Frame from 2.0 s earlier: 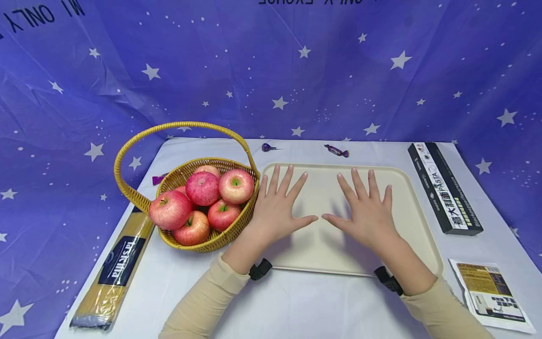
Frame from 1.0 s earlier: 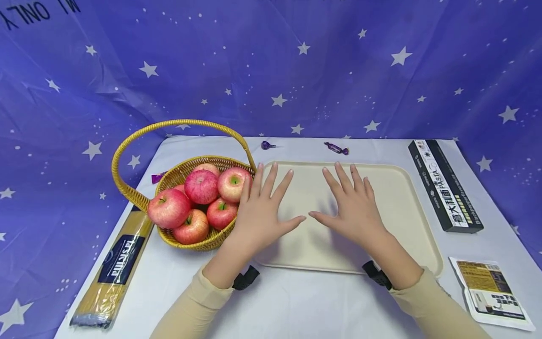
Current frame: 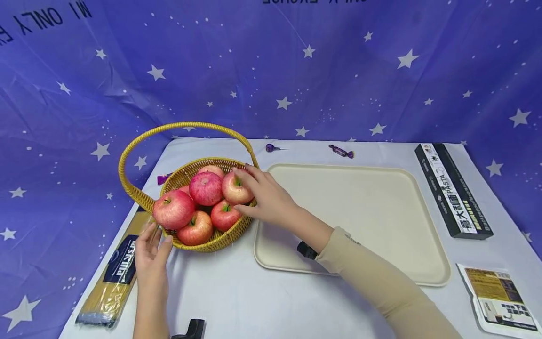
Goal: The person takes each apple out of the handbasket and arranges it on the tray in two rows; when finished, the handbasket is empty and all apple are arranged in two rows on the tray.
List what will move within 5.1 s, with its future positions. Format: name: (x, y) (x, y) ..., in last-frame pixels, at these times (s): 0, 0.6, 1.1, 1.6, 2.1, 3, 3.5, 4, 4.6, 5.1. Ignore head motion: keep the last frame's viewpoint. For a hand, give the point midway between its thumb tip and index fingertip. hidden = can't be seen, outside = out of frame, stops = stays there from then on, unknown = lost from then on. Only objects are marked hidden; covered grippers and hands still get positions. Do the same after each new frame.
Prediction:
red-yellow apple: (237, 187) (239, 187) (318, 160) (401, 176) (403, 181) stops
dark pink mottled apple: (206, 188) (206, 188) (206, 188) (206, 188) (206, 188) (206, 188) (206, 188) (207, 187) (210, 183) (279, 168)
left hand: (159, 229) (170, 232) stops
right hand: (233, 190) (235, 187) (318, 162) (402, 171) (406, 176) (338, 167) (239, 191) (204, 184) (207, 180) (279, 168)

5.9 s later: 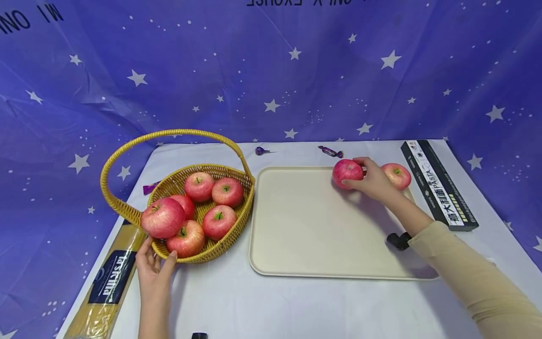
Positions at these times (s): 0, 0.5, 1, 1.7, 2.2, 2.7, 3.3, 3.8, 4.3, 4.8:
red apple: (163, 218) (163, 218) (163, 218) (163, 218) (161, 217) (172, 212) (286, 169) (303, 173) stops
right hand: (349, 170) (347, 170) (319, 164) (193, 206) (159, 212) (170, 209) (285, 168) (304, 170) (308, 173) (298, 169)

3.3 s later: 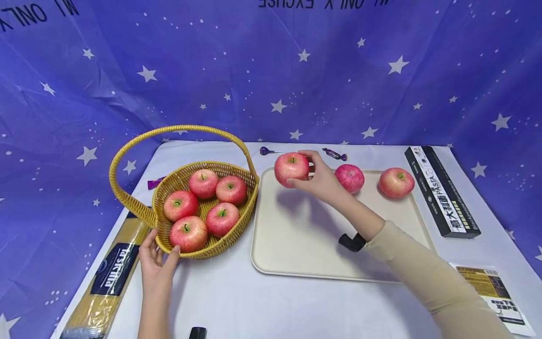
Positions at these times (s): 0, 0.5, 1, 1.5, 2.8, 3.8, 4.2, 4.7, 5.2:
red apple: (291, 169) (307, 174) stops
red apple: (222, 219) (222, 219) (222, 219) (222, 219) (220, 220) (277, 172) (270, 177) stops
right hand: (291, 168) (308, 171) (312, 174) (303, 170) (213, 220) (272, 170) (263, 174) (264, 166) (226, 198)

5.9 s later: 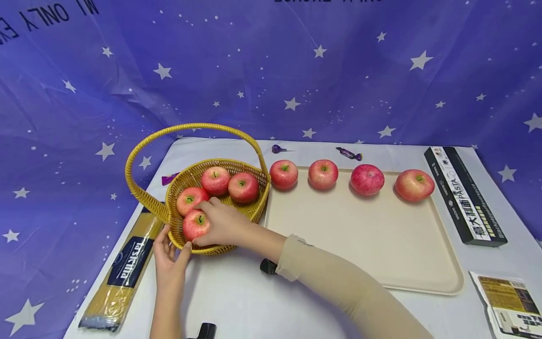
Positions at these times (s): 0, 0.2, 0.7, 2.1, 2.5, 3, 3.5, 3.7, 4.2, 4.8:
red-yellow apple: (199, 227) (204, 219) (295, 191) (426, 228) (431, 229) stops
red apple: (243, 187) (243, 187) (243, 187) (243, 187) (243, 187) (243, 187) (237, 191) (234, 195) (259, 193) (368, 209)
right hand: (192, 227) (198, 219) (291, 189) (415, 208) (325, 192) (238, 192) (231, 191) (229, 196) (254, 193) (363, 206)

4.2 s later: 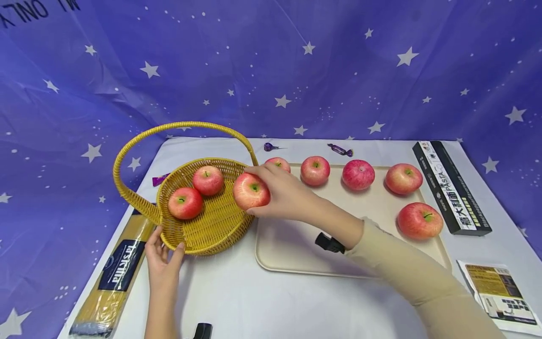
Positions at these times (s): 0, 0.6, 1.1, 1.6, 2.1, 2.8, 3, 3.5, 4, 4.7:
red apple: (252, 191) (360, 204) (364, 215) stops
pale red apple: (207, 180) (207, 180) (207, 180) (207, 180) (207, 180) (206, 180) (205, 180) (208, 181) (291, 188) (313, 209)
right hand: (247, 191) (354, 201) (362, 213) (345, 197) (256, 192) (204, 174) (201, 175) (207, 180) (289, 190) (311, 206)

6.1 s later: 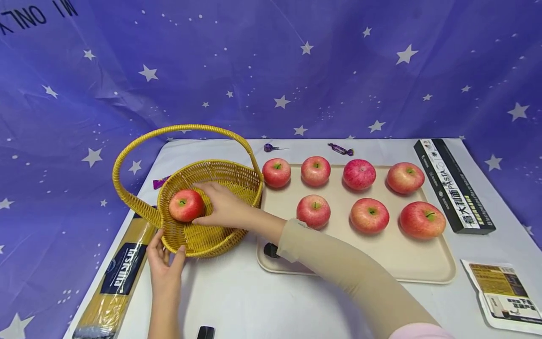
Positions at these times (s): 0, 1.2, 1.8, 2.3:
red apple: (186, 206) (211, 211) (273, 199) (269, 212)
right hand: (191, 203) (211, 211) (272, 201) (266, 211)

